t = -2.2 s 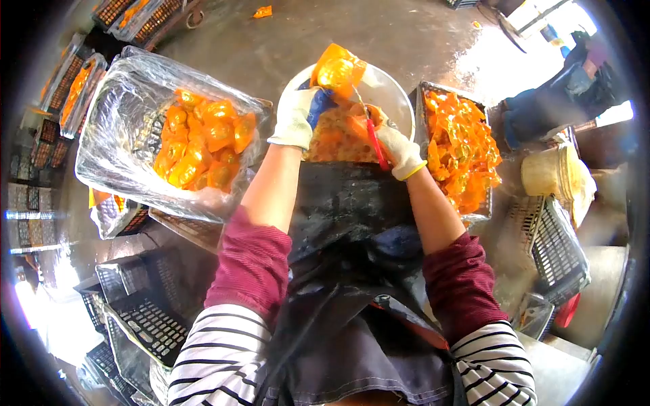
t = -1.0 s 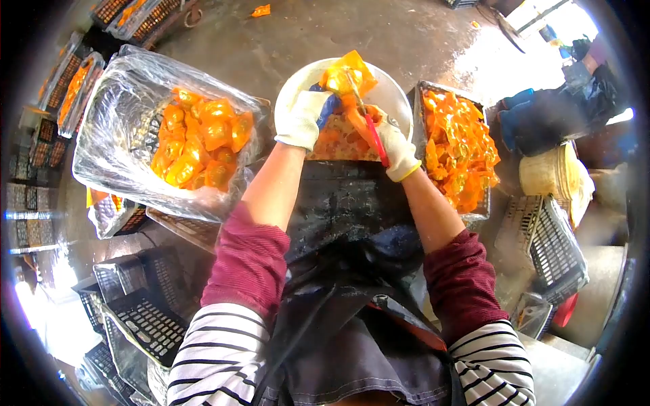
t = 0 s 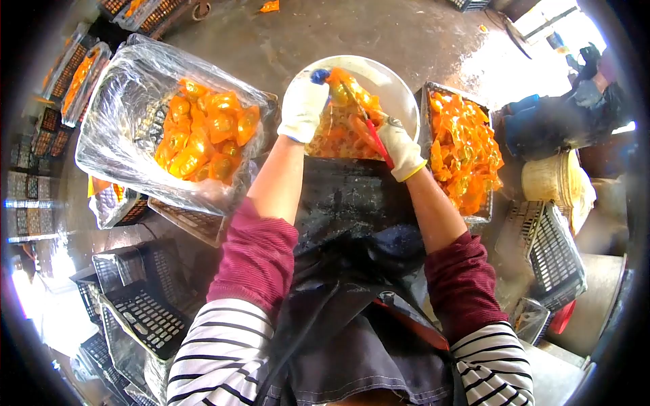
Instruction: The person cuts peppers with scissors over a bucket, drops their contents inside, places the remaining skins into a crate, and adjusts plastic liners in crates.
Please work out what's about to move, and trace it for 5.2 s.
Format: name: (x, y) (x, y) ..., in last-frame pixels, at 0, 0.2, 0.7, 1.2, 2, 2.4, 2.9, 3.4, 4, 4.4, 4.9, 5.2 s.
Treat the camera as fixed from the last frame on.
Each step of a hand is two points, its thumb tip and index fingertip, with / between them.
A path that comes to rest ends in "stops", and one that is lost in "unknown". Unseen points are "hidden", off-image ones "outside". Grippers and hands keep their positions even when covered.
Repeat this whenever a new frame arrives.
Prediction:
red-handled scissors: (369, 123) (374, 118) (369, 120) (372, 118) (427, 117) (431, 107) (428, 116) (410, 128) (399, 119) (388, 114) (390, 117) (383, 121)
orange pepper packet: hidden hidden hidden hidden hidden hidden hidden hidden hidden hidden (208, 147) (248, 99)
left hand: (324, 81)/(326, 81) (339, 82)/(339, 67) (341, 83)/(336, 75) (342, 76)/(341, 70) (337, 136)/(330, 139) (318, 159)/(318, 159) (357, 93)/(365, 95) (493, 104)/(491, 93) (187, 146)/(188, 144) (237, 170)/(229, 168) (196, 132)/(207, 129) (242, 82)/(253, 79)
right hand: (358, 128)/(358, 121) (361, 124)/(356, 117) (361, 122)/(359, 117) (364, 122)/(365, 116) (446, 104)/(423, 90) (445, 99)/(432, 87) (443, 102)/(422, 93) (417, 108)/(405, 101) (397, 99)/(381, 98) (380, 99)/(368, 100) (391, 107)/(370, 107) (379, 115)/(367, 111)

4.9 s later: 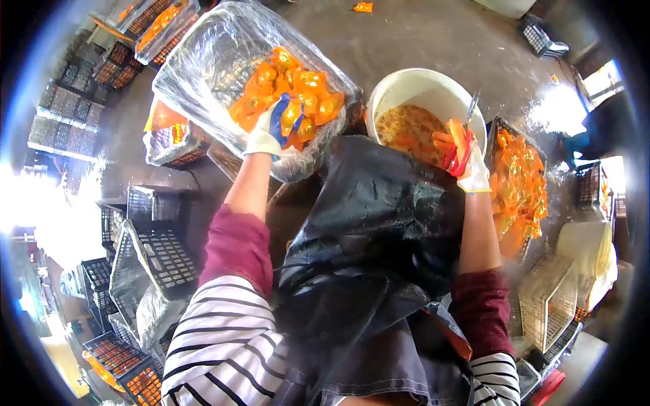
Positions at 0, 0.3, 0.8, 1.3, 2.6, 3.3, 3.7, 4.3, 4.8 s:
red-handled scissors: (464, 137) (457, 139) (458, 129) (442, 139) (443, 136) (442, 136) (445, 129) (442, 137) (450, 132)
orange pepper packet: (291, 115) (345, 82) (379, 73) (411, 83) (432, 96) (436, 102) (431, 102) (432, 104) (433, 96)
left hand: (285, 97)/(295, 98) (343, 65)/(353, 66) (389, 82)/(380, 77) (402, 57)/(416, 65) (426, 111)/(425, 116) (428, 120)/(425, 123) (419, 116)/(414, 114) (408, 109)/(408, 102) (428, 84)/(430, 82)
right hand: (467, 128)/(448, 123) (455, 131)/(445, 126) (451, 126)/(446, 123) (430, 138)/(428, 132) (434, 135)/(436, 133) (430, 135)/(430, 131) (434, 133)/(428, 135) (434, 135)/(434, 132) (441, 127)/(431, 128)

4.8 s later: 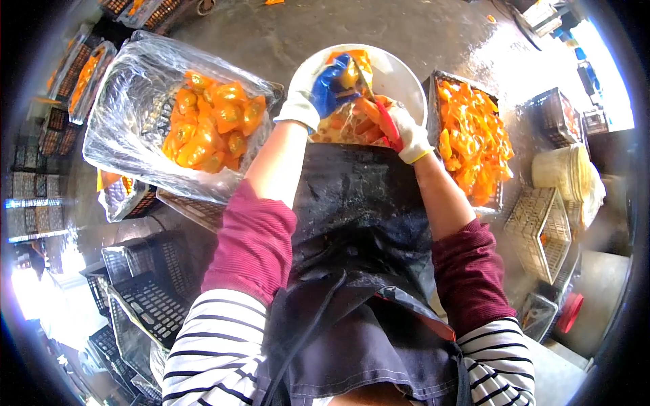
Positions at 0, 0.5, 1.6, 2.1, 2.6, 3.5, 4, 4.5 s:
red-handled scissors: (377, 105) (370, 113) (376, 110) (373, 106) (419, 111) (406, 106) (381, 108) (363, 102)
orange pepper packet: (350, 71) (346, 81) (352, 71) (351, 66) (438, 56) hidden hidden hidden
orange pepper packet: hidden hidden hidden hidden hidden (226, 118) (316, 62) hidden
left hand: (340, 62)/(344, 57) (344, 79)/(333, 75) (351, 69)/(349, 59) (344, 81)/(333, 65) (239, 87)/(240, 84) (209, 108)/(221, 107) (297, 51)/(309, 49) (477, 75)/(461, 64)
right hand: (365, 102)/(356, 106) (360, 113)/(358, 118) (363, 112)/(363, 105) (375, 106)/(370, 98) (415, 86)/(404, 85) (411, 83)/(393, 79) (372, 108)/(365, 102) (372, 119)/(365, 103)

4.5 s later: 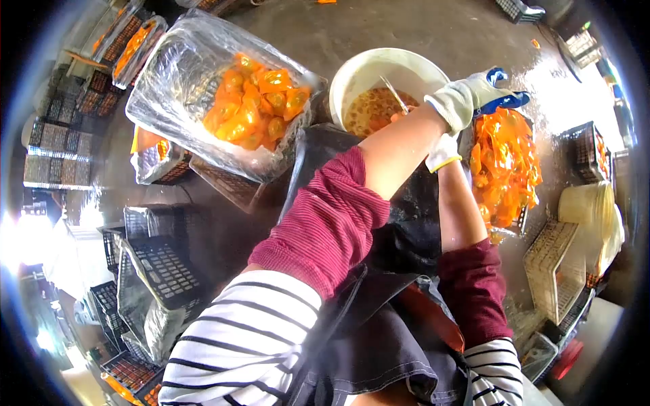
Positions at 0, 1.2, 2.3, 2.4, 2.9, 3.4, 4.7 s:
red-handled scissors: (402, 106) (406, 120) (417, 114) (416, 114) (418, 109) (413, 111) (420, 107)
orange pepper packet: hidden (261, 107) (373, 70) (377, 77) (395, 69) (393, 70) (398, 78)
left hand: (508, 88)/(496, 77) (240, 97)/(263, 90) (361, 48)/(372, 55) (364, 55)/(371, 62) (395, 72)/(390, 56) (389, 78)/(389, 69) (386, 77)/(388, 72)
right hand: (409, 123)/(404, 107) (397, 122)/(404, 121) (408, 108)/(408, 107) (405, 116)/(406, 115) (409, 106)/(410, 110) (402, 110)/(408, 109) (406, 104)/(401, 110)

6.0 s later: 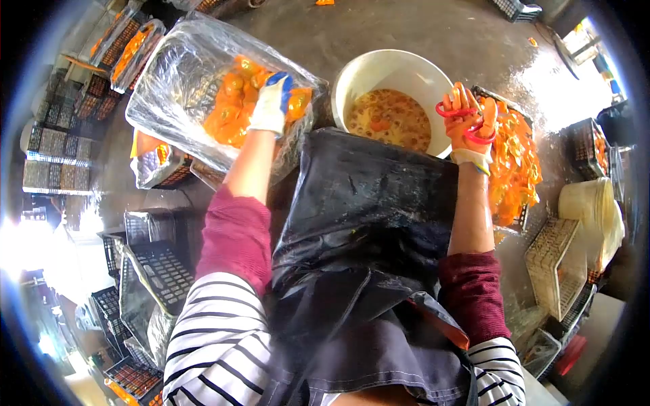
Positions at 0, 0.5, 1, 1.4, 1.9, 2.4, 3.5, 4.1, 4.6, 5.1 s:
red-handled scissors: (469, 117) (452, 106) (450, 113) (454, 114) (435, 112) (417, 120) (414, 115) (419, 101) (422, 111) (454, 114)
orange pepper packet: (298, 104) (303, 98) (291, 85) (320, 41) (326, 62) (389, 78) (402, 82) (404, 69) (402, 73) (452, 63)
left hand: (288, 79)/(290, 75) (316, 105)/(314, 98) (292, 73)/(298, 75) (334, 45)/(316, 33) (327, 50)/(331, 56) (382, 56)/(391, 58) (386, 96)/(384, 95) (404, 66)/(403, 67) (398, 71)/(391, 69) (320, 76)/(321, 71)
right hand: (493, 106)/(467, 91) (467, 87)/(447, 81) (463, 92)/(443, 90) (458, 96)/(439, 91) (423, 101)/(415, 98) (407, 119)/(403, 118) (409, 114)/(410, 109) (413, 104)/(403, 102) (412, 111)/(407, 108) (448, 96)/(441, 93)

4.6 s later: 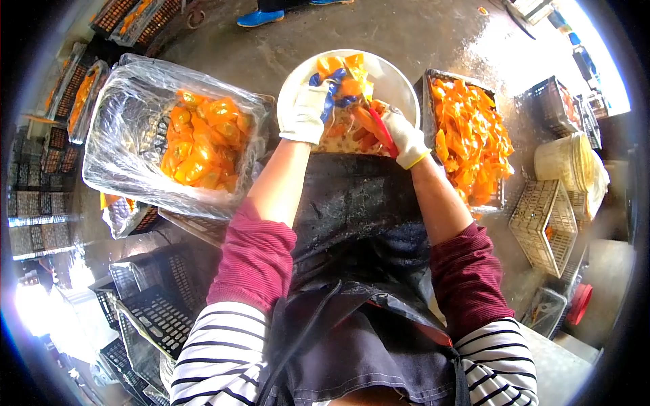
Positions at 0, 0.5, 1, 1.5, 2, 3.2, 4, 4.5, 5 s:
red-handled scissors: (373, 114) (408, 109) (408, 101) (402, 101) (388, 123) (362, 117) (359, 121) stops
orange pepper packet: (345, 76) (399, 55) hidden hidden hidden hidden hidden hidden hidden
orange pepper packet: hidden hidden hidden hidden (255, 98) (333, 84) (336, 90) (337, 84) (337, 84)
left hand: (341, 75)/(333, 74) (259, 99)/(260, 92) (243, 125)/(213, 117) (237, 148)/(235, 148) (238, 88)/(246, 81) (328, 89)/(327, 77) (309, 93)/(308, 87) (327, 74)/(325, 69) (320, 74)/(320, 75)
right hand: (362, 116)/(356, 112) (399, 92)/(392, 89) (424, 73)/(405, 82) (419, 79)/(393, 71) (382, 100)/(364, 101) (351, 118)/(350, 113) (345, 123)/(349, 121) (344, 117)/(344, 124) (348, 119)/(345, 115)

